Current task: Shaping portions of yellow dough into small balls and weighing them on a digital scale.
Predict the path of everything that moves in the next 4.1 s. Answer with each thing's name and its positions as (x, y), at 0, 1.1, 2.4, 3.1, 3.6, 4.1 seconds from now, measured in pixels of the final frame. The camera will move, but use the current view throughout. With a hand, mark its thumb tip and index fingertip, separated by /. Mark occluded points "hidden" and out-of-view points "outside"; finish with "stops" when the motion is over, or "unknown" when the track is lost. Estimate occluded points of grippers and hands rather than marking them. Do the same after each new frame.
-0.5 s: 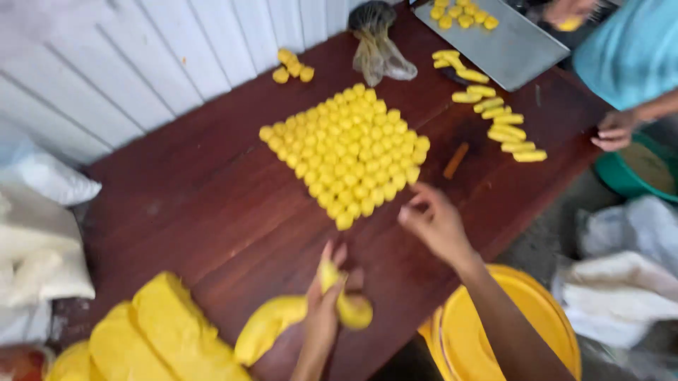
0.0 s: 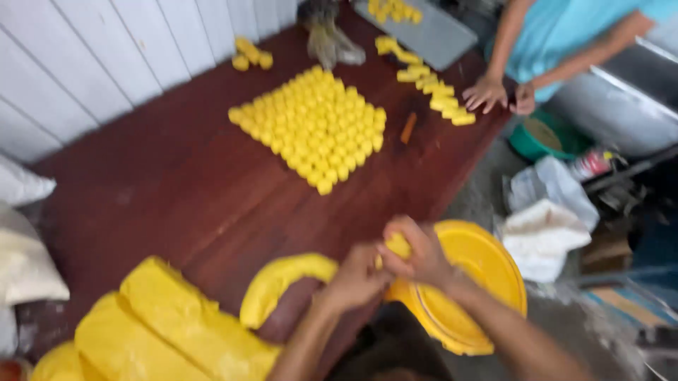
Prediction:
long yellow dough rope: (302, 267) (296, 246) (310, 252) (302, 243) (315, 220) (307, 214)
small yellow dough ball: hidden hidden hidden (393, 220) (385, 94) (350, 12)
left hand: (394, 257)/(396, 263) (372, 210)/(365, 173) (352, 214)/(350, 206) (398, 241)/(393, 237) (352, 187)/(352, 192) (309, 210)/(305, 215)
right hand: (384, 242)/(387, 228) (363, 209)/(365, 190) (399, 133)/(404, 113) (384, 227)/(389, 220) (382, 121)/(377, 116) (354, 34)/(349, 27)

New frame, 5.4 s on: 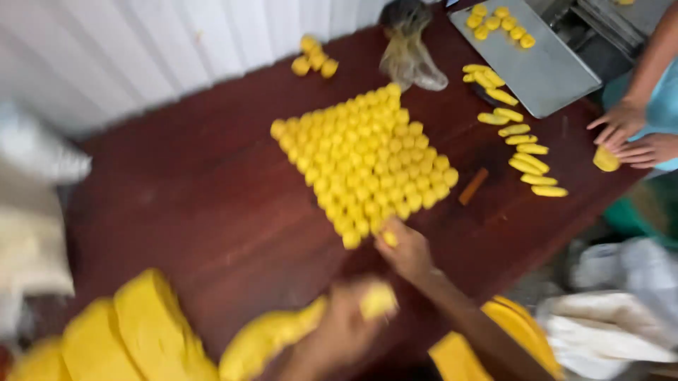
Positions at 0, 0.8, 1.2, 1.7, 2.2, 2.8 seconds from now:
long yellow dough rope: (291, 326) (307, 271) (265, 312) (287, 335) (281, 280) (278, 344)
small yellow dough ball: (389, 238) (406, 109) (403, 92) stops
small yellow dough ball: hidden hidden hidden (408, 254) (407, 113) (404, 129)
left hand: (386, 312)/(391, 306) (316, 271)/(299, 251) (339, 276)/(336, 230) (353, 314)/(355, 299) (291, 281)/(294, 274) (339, 313)/(330, 272)
right hand: (380, 242)/(384, 228) (404, 126)/(414, 108) (338, 263)/(342, 233) (387, 254)/(404, 251) (410, 119)/(412, 110) (329, 289)/(320, 265)

